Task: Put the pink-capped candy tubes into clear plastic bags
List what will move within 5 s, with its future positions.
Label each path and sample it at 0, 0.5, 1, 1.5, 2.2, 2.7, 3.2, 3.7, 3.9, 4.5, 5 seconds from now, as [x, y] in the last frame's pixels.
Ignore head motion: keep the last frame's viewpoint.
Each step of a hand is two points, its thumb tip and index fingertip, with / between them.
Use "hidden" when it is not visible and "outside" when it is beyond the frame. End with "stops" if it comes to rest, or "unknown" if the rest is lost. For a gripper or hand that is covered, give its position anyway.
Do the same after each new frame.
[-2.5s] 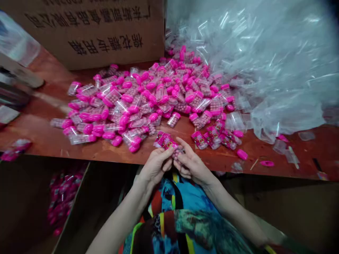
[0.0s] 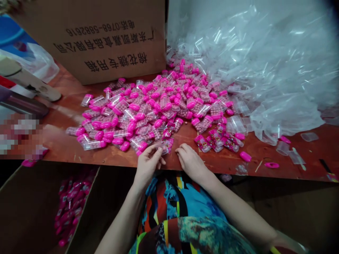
clear candy tube with pink cap: hidden [173, 152] [169, 149] [165, 146] [171, 146] [175, 146] [177, 139] [176, 144] [191, 149] [185, 147] [173, 136]
left hand: [164, 148]/[163, 145] [177, 155]/[177, 150] [172, 151]/[172, 146] [166, 148]/[167, 141] [174, 149]/[174, 143] [179, 149]/[179, 143] [179, 140]/[177, 137] [179, 144]/[179, 138] [191, 150]/[192, 145] [189, 146]/[189, 140] [176, 137]/[175, 132]
right hand: [178, 153]/[174, 154] [177, 150]/[170, 148] [176, 137]/[170, 136] [174, 137]/[171, 135] [177, 141]/[174, 140] [180, 141]/[178, 144] [206, 149]/[199, 147] [193, 158]/[193, 161] [219, 134]/[209, 142] [192, 141]/[185, 136] [177, 129]/[176, 122]

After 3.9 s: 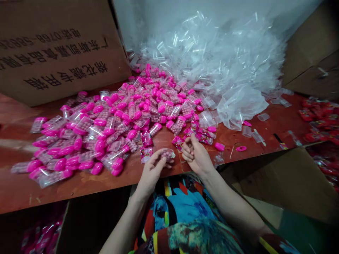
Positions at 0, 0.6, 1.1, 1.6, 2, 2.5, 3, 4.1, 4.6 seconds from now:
clear candy tube with pink cap: [167, 156] [162, 155] [148, 147] [142, 154] [144, 155] [150, 155] [160, 155] [182, 151] [170, 152]
clear candy tube with pink cap: [155, 130] [155, 130] [153, 131] [154, 144] stops
pink oval cap: hidden hidden hidden hidden hidden hidden hidden [195, 141] [172, 145]
left hand: [167, 157]/[169, 151] [165, 153]/[166, 146] [151, 147]/[151, 142] [144, 153]/[146, 147] [146, 155]/[148, 148] [151, 157]/[153, 149] [161, 155]/[163, 148] [184, 155]/[183, 147] [171, 153]/[172, 147]
right hand: [190, 135]/[184, 144] [166, 148]/[159, 144] [152, 138]/[150, 130] [164, 130]/[156, 126] [179, 126]/[174, 123] [162, 123]/[162, 125] [161, 150]/[157, 150] [197, 136]/[191, 141] [174, 146]/[169, 140]

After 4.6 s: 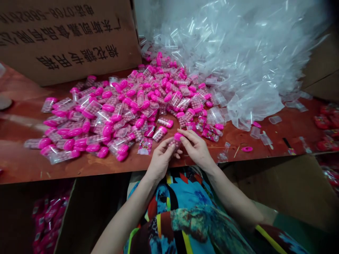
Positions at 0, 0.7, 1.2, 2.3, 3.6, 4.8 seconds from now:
clear candy tube with pink cap: [175, 143] [175, 145] [178, 147] [168, 151] [181, 133] [182, 134]
pink printed plastic sleeve: [150, 131] [150, 131] [150, 131] [150, 131] [160, 136] [165, 138]
pink oval cap: [178, 136] [176, 139] [177, 140] [168, 144] [181, 130] [182, 131]
left hand: [177, 145]/[177, 139] [177, 145]/[177, 139] [180, 147]/[178, 143] [168, 149]/[174, 149] [152, 137]/[153, 141] [159, 141]/[161, 143]
right hand: [181, 137]/[175, 131] [170, 157]/[171, 134] [173, 151]/[172, 136] [163, 164]/[166, 139] [171, 129]/[174, 128] [171, 132]/[173, 129]

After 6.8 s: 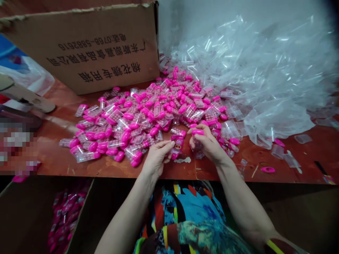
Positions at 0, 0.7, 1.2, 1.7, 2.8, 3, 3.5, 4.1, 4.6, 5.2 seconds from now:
clear candy tube with pink cap: [198, 139] [189, 149] [191, 147] [184, 149] [185, 157] [185, 158] [185, 155] [184, 153] [204, 148] hidden
pink printed plastic sleeve: [177, 142] [178, 147] [174, 138] [171, 140] [176, 144] [177, 145] [179, 145] [181, 148] [201, 143] hidden
pink oval cap: [197, 132] [190, 144] [190, 141] [183, 143] [183, 150] hidden hidden hidden hidden hidden
left hand: [177, 141]/[176, 145] [186, 154]/[185, 156] [175, 139]/[172, 144] [172, 140]/[170, 145] [186, 151]/[185, 159] [186, 150]/[185, 159] [184, 149]/[184, 159] [191, 154]/[189, 163] [204, 158]/[204, 165] [158, 160]/[158, 155]
right hand: [193, 134]/[192, 129] [184, 148]/[180, 137] [191, 144]/[188, 139] [187, 147]/[183, 138] [188, 156]/[183, 143] [186, 156]/[184, 143] [186, 154]/[184, 142] [189, 155]/[186, 148] [209, 151]/[208, 146] [172, 159]/[165, 154]

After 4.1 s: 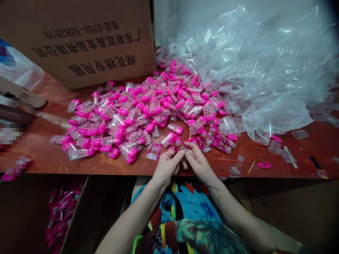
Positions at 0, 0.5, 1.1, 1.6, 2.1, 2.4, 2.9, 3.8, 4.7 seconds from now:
clear candy tube with pink cap: [180, 150] [201, 145] hidden hidden hidden hidden hidden hidden hidden
pink printed plastic sleeve: [154, 151] [154, 151] [155, 150] [163, 149] [173, 154] [173, 151] [177, 152] [171, 150] [151, 153]
pink printed plastic sleeve: [177, 145] [198, 140] hidden hidden hidden hidden hidden hidden hidden
left hand: [187, 151]/[185, 160] [201, 155]/[200, 162] [154, 157]/[154, 152] [158, 152]/[161, 154] [173, 157]/[173, 161] [172, 153]/[171, 158] [170, 160]/[174, 153] [171, 150]/[170, 158] [152, 151]/[148, 163]
right hand: [185, 152]/[183, 145] [206, 147]/[205, 142] [168, 156]/[161, 151] [178, 150]/[175, 141] [175, 151]/[176, 141] [181, 147]/[183, 139] [180, 151]/[181, 140] [175, 155]/[175, 141] [171, 140]/[170, 137]

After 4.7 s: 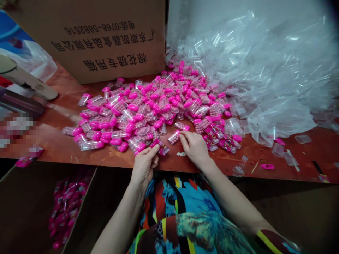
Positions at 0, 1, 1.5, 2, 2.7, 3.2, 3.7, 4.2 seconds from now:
pink printed plastic sleeve: [160, 147] [162, 140] [162, 140] [170, 141] [193, 133] [201, 135] [207, 132] [221, 124]
clear candy tube with pink cap: [175, 136] [176, 149] [177, 150] [179, 150] [196, 135] [203, 135] [208, 132] [221, 124]
left hand: [162, 145]/[156, 157] [161, 139]/[159, 146] [172, 140]/[172, 151] [178, 144]/[179, 153] [181, 145]/[181, 144] [190, 137]/[192, 131] [197, 135]/[198, 128] [206, 121]/[211, 116]
right hand: [178, 137]/[177, 134] [181, 151]/[181, 142] [181, 152]/[182, 142] [180, 152]/[182, 140] [201, 141]/[201, 135] [205, 149]/[203, 139] [213, 147]/[210, 138] [284, 74]/[282, 62]

